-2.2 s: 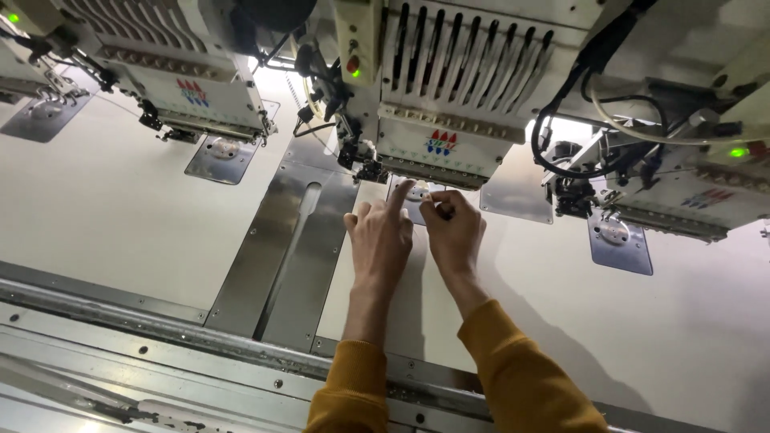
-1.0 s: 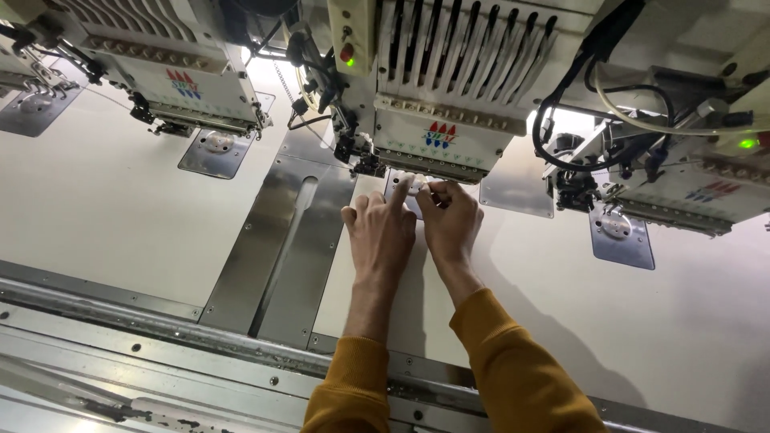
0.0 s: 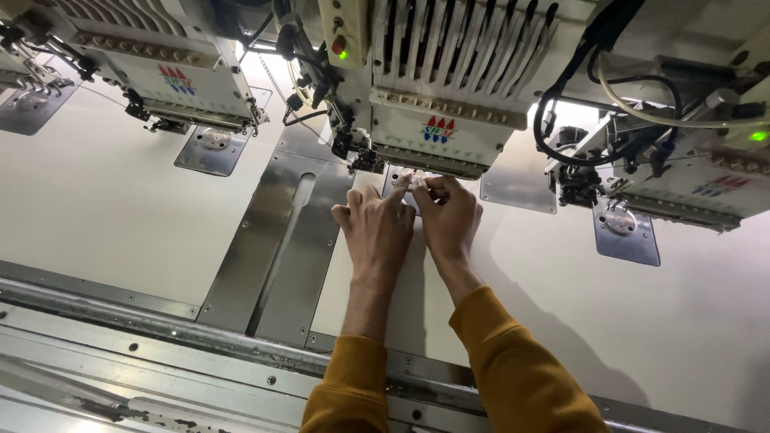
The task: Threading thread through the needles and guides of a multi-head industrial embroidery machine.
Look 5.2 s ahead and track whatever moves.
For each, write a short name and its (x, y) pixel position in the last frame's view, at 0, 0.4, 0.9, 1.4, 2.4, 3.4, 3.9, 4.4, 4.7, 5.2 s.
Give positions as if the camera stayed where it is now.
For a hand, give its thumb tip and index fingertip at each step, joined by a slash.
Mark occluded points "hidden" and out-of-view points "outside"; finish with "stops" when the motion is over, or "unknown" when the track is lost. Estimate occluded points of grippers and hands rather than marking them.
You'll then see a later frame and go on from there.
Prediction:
thin pink embroidery thread: hidden hidden hidden hidden (410, 217) (394, 211) (409, 227) (406, 253) stops
left hand: (403, 209)/(409, 180) (402, 209)/(409, 180) (402, 209)/(410, 179) (402, 208)/(410, 179) (412, 242)/(415, 237) (357, 175)/(360, 175) (406, 215)/(415, 210) (409, 206)/(419, 210) (411, 222)/(418, 220) (415, 235)/(419, 233)
right hand: (419, 190)/(422, 184) (419, 186)/(422, 182) (420, 183)/(424, 179) (419, 183)/(421, 177) (416, 192)/(411, 188) (429, 184)/(416, 187) (420, 184)/(416, 178) (410, 242)/(410, 237) (419, 251)/(418, 184) (414, 253)/(409, 250)

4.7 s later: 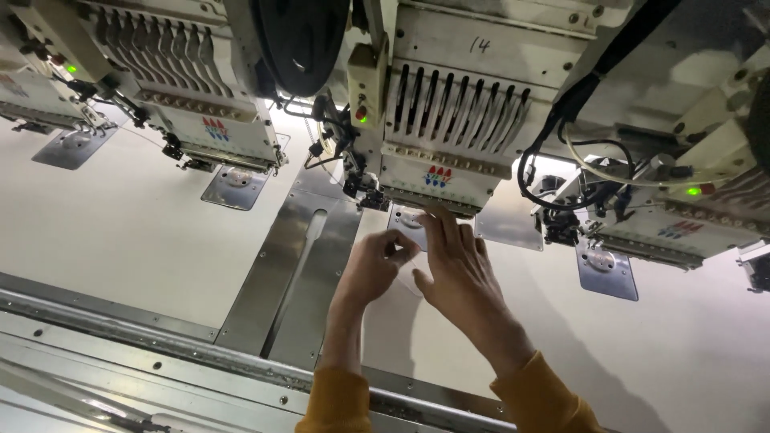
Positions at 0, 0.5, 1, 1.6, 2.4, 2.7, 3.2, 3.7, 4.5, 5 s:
left hand: (413, 251)/(419, 250) (417, 262)/(421, 261) (411, 238)/(412, 236) (411, 212)/(411, 267) (412, 236)/(413, 238) (414, 237)/(413, 241) (413, 215)/(418, 266) (410, 230)/(413, 240) (419, 237)/(414, 244) (417, 239)/(418, 245)
right hand: (420, 277)/(421, 218) (416, 279)/(411, 276) (427, 243)/(422, 241) (429, 241)/(424, 241) (434, 239)/(426, 237) (433, 243)/(427, 239) (430, 241)/(425, 236) (431, 240)/(427, 236) (430, 243)/(426, 236) (433, 249)/(432, 244)

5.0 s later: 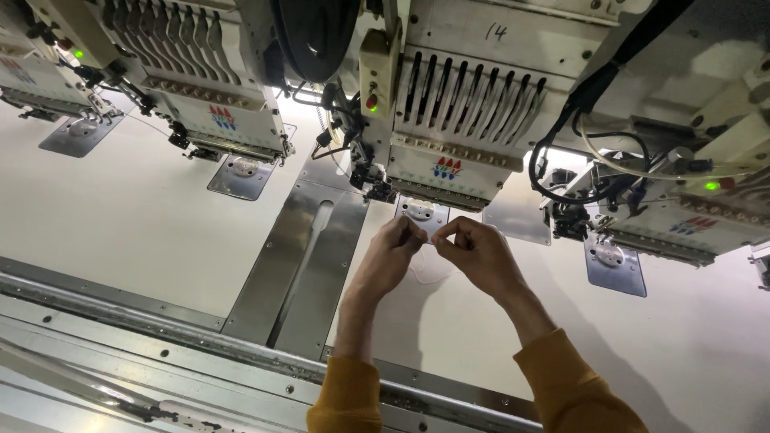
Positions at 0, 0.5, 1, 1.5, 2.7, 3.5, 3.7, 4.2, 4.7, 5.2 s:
thin pink embroidery thread: (422, 267) (421, 266) (412, 254) stops
left hand: (424, 234)/(425, 241) (420, 229)/(421, 245) (397, 218)/(398, 227) (406, 222)/(400, 230) (406, 224)/(401, 229) (405, 224)/(400, 229) (406, 224)/(399, 229) (406, 224)/(400, 229) (406, 225)/(400, 228) (404, 224)/(401, 219)
right hand: (440, 244)/(439, 239) (437, 247)/(435, 242) (438, 243)/(438, 240) (429, 214)/(432, 212) stops

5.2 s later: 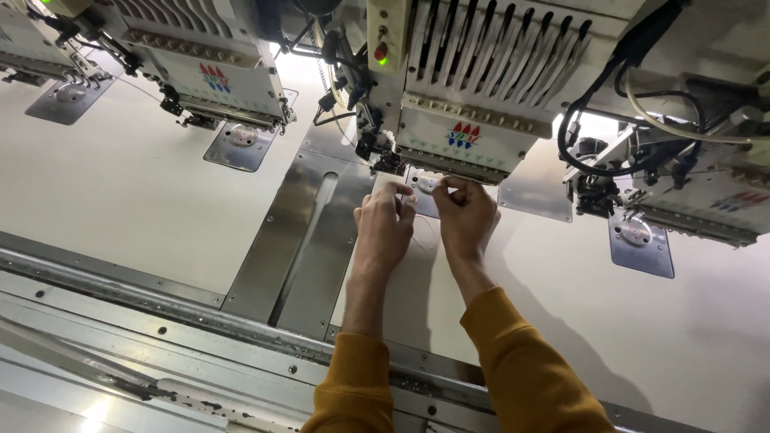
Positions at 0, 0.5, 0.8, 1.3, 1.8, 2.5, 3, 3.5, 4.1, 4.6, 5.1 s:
thin pink embroidery thread: (425, 236) (419, 234) (418, 235) (437, 239) (430, 256) (412, 221) (414, 219) (413, 216) (405, 215) (414, 227) (404, 201)
left hand: (414, 199)/(411, 193) (430, 201)/(431, 204) (425, 201)/(438, 197) (430, 226)/(438, 228) (429, 221)/(444, 218) (395, 171)/(396, 163) (406, 171)/(403, 161) (397, 182)/(399, 178) (361, 183)/(364, 178) (399, 222)/(407, 222) (391, 202)/(394, 197)
right hand: (442, 190)/(445, 184) (409, 265)/(407, 256) (398, 273)/(402, 266) (447, 169)/(434, 162) (442, 168)/(439, 173) (435, 208)/(425, 200) (438, 204)/(426, 200) (437, 206)/(428, 202) (437, 210)/(426, 204) (415, 190)/(407, 198) (416, 166)/(402, 157)

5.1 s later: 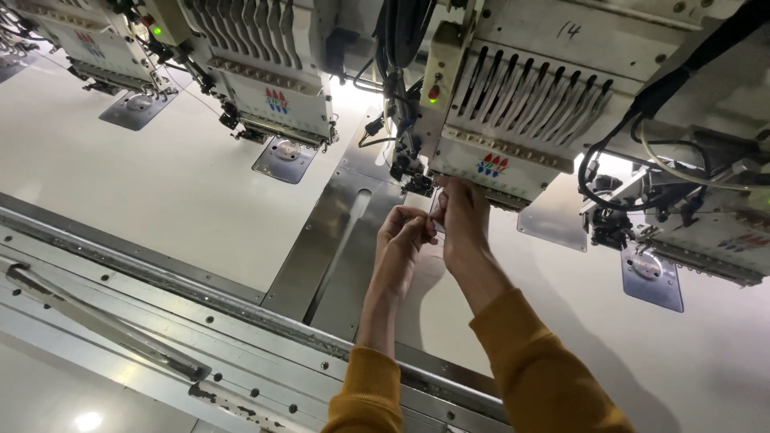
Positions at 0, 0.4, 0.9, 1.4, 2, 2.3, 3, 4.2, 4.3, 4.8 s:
thin pink embroidery thread: (433, 219) (440, 256) (457, 238) (455, 262) (454, 277) (451, 262) (451, 272) (451, 267) stops
left hand: (422, 219)/(424, 215) (435, 224)/(439, 220) (469, 220)/(458, 239) (468, 201)/(469, 199) (469, 229)/(462, 226) (460, 200)/(458, 205) (456, 190)/(450, 198) (452, 206)/(451, 202) (451, 204)/(448, 201) (439, 209)/(440, 200)
right hand: (446, 188)/(434, 180) (449, 194)/(441, 190) (453, 170)/(451, 166) (467, 261)/(465, 253) (465, 247)/(452, 237) (480, 206)/(475, 200) (480, 178)/(475, 176) (466, 184)/(462, 188) stops

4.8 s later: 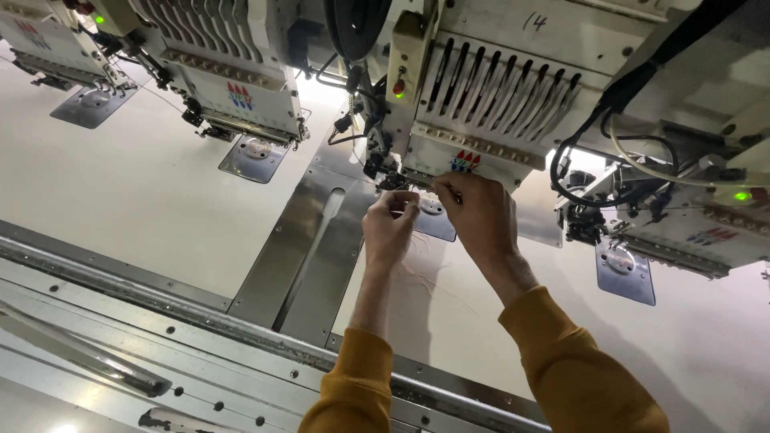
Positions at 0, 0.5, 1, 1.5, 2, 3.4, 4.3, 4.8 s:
thin pink embroidery thread: (422, 265) (423, 270) (418, 263) (421, 262) (423, 265) (424, 275) (418, 280) (413, 264)
left hand: (415, 206)/(416, 197) (424, 208)/(420, 209) (399, 222)/(395, 219) (430, 212)/(430, 209) (410, 242)/(413, 238) (422, 240)/(429, 236) (426, 248)/(424, 250) (415, 222)/(412, 220)
right hand: (438, 182)/(434, 183) (439, 184)/(432, 181) (427, 208)/(434, 202) (426, 235)/(424, 235) (425, 213)/(423, 209) (432, 205)/(426, 203) (410, 264)/(421, 244) (432, 226)/(429, 228)

